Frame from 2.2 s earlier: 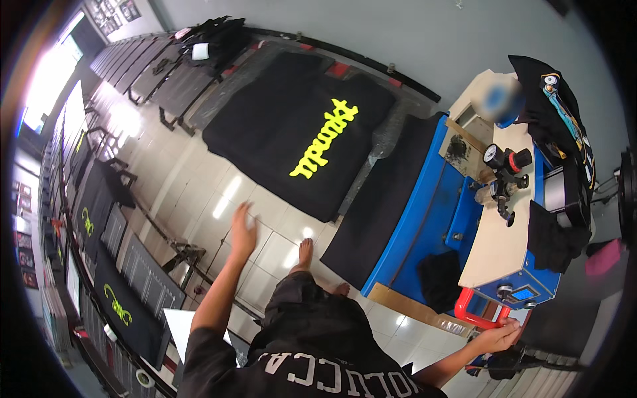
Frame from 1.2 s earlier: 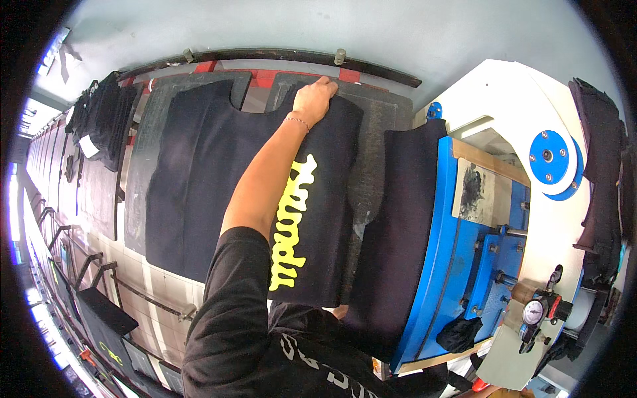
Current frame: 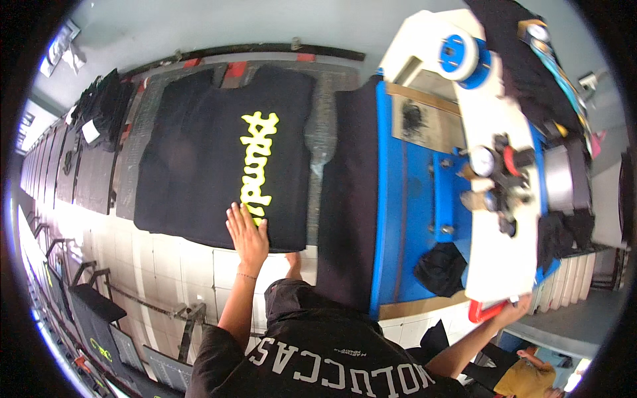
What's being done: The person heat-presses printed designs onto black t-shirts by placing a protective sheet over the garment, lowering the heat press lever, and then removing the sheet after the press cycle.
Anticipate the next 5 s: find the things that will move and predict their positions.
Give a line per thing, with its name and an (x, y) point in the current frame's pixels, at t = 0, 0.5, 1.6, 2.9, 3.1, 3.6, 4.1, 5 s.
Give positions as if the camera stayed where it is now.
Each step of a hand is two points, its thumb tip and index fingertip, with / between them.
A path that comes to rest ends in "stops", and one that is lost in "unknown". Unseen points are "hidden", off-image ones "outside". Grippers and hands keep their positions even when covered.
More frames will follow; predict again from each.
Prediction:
blue and cream heat press head with red handle: (478, 194) (472, 197) (477, 170) (481, 174) (481, 169) (476, 177) (484, 185) (491, 187)
black t-shirt with neon yellow lettering: (350, 199) (350, 199) (350, 199) (350, 199) (350, 199) (350, 199) (329, 196) (257, 195)
left hand: (263, 221)/(241, 205) (260, 226)/(235, 220) (311, 189)/(288, 171) (298, 130)/(275, 124) (310, 144)/(287, 132) (326, 237)/(311, 217) (283, 270)/(287, 268) (164, 249)/(170, 252)
right hand: (525, 291)/(518, 287) (513, 275)/(502, 274) (522, 278)/(512, 273) (525, 297)/(512, 293) (523, 293)/(511, 290) (520, 297)/(507, 284) (530, 282)/(517, 272) (481, 268)/(500, 268)

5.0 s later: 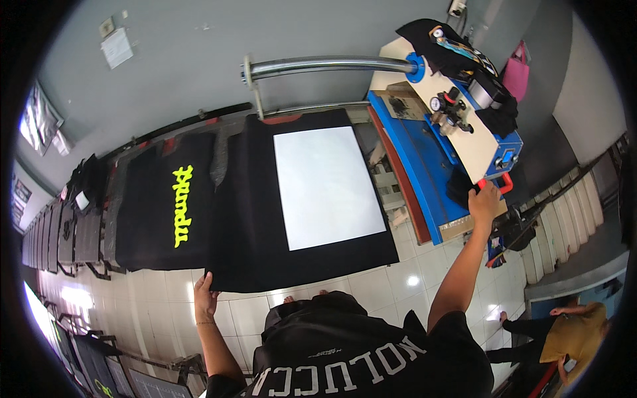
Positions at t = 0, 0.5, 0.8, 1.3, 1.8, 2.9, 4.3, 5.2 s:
blue and cream heat press head with red handle: (453, 139) (447, 125) stops
black t-shirt with neon yellow lettering: (294, 204) (290, 194) (287, 189) (207, 217) (142, 171) (132, 219) (213, 234) (213, 234)
white protective sheet: (326, 187) (324, 184) (323, 177) (290, 170) hidden (143, 209) (229, 260) (229, 260)
left hand: (209, 273)/(214, 276) (199, 267)/(205, 270) (196, 256)/(204, 255) (105, 226)/(111, 209) (54, 159)/(60, 158) (114, 267)/(119, 268) (310, 304)/(313, 306) (300, 384)/(305, 383)
right hand: (474, 191)/(486, 184) (385, 242)/(391, 239) (391, 248)/(393, 251) (467, 177)/(460, 149) (192, 30)/(193, 35) (212, 264)/(215, 267) (384, 380)/(385, 383) (295, 391)/(294, 392)

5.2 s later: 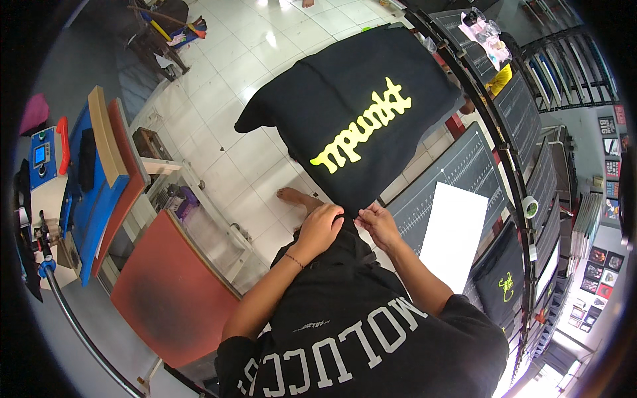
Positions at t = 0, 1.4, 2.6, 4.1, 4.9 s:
black t-shirt with neon yellow lettering: (353, 117) (351, 112) (332, 126) (154, 349) (190, 298)
left hand: (343, 220)/(341, 213) (358, 205)/(353, 205) (236, 128)/(254, 122) outside (287, 327)/(282, 318)
right hand: (361, 212)/(363, 211) (372, 211)/(379, 198) (362, 199)/(346, 167) (55, 240)/(61, 234) (158, 202)/(164, 193)

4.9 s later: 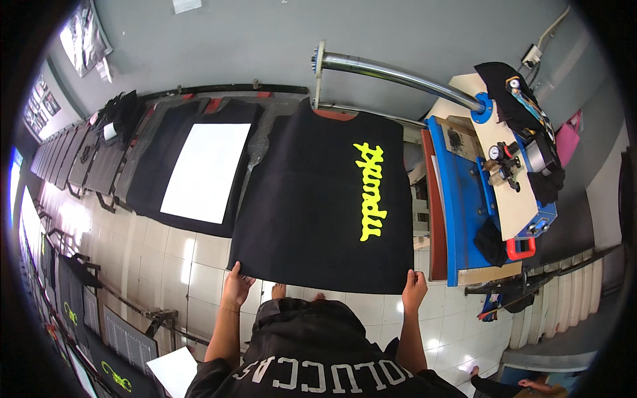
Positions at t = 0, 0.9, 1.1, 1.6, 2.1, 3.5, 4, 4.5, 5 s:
white protective sheet: (174, 371) (182, 392) (137, 306) (316, 227) (344, 231) (368, 203) (368, 203) (368, 203) hidden
left hand: (237, 262)/(246, 261) (185, 348)/(168, 347) (198, 289)/(187, 272) (343, 277)/(352, 264) (337, 291)/(351, 285) (316, 250)/(327, 240) (329, 262)/(334, 244) (397, 266)/(399, 247) (413, 254)/(414, 242)
right hand: (412, 270)/(411, 276) (313, 218)/(314, 206) (273, 242)/(272, 226) (385, 258)/(386, 251) (349, 311)/(380, 259) (509, 256)/(515, 252) (511, 236)/(515, 244) (518, 247)/(526, 239) (530, 247)/(540, 232)

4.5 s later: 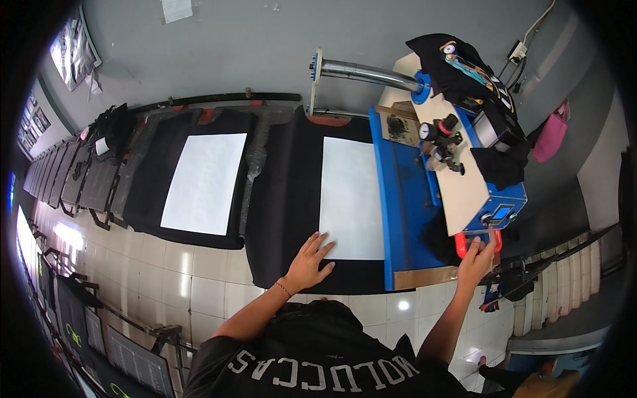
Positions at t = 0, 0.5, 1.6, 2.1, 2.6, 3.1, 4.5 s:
blue and cream heat press head with red handle: (446, 174) (444, 176) (442, 162) stops
white protective sheet: (204, 183) (204, 183) (270, 182) (244, 155) (255, 147) (297, 119) (229, 274)
left hand: (332, 264)/(334, 244) (353, 251)/(353, 238) (225, 229)/(220, 229) (240, 224)/(238, 222) (259, 220)/(244, 204) (282, 183)/(273, 165) (182, 328)/(189, 329)
right hand: (480, 239)/(491, 229) (499, 238)/(513, 220) (503, 241)/(508, 230) (256, 230)/(259, 220) (296, 167)/(300, 168) (325, 81)/(327, 83) (408, 260)/(395, 251)

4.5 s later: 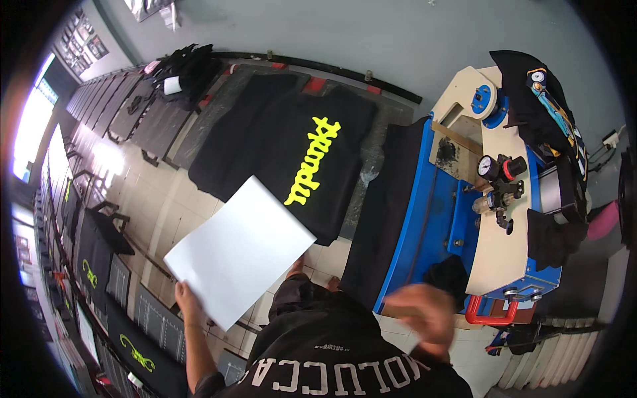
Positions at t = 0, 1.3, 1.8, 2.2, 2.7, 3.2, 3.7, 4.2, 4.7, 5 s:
white protective sheet: (239, 254) (180, 332) (180, 332) (180, 332) (180, 332) hidden hidden hidden hidden hidden
left hand: (185, 282)/(191, 284) (293, 197)/(279, 180) (304, 212)/(290, 194) (324, 224)/(311, 203) (356, 214)/(347, 191) (285, 186)/(287, 179) (280, 184)/(285, 181) (283, 182)/(288, 175) (326, 189)/(316, 168) (352, 209)/(347, 188)
right hand: (406, 316)/(400, 299) (534, 307)/(523, 304) (537, 313)/(525, 309) (535, 315)/(526, 310) stops

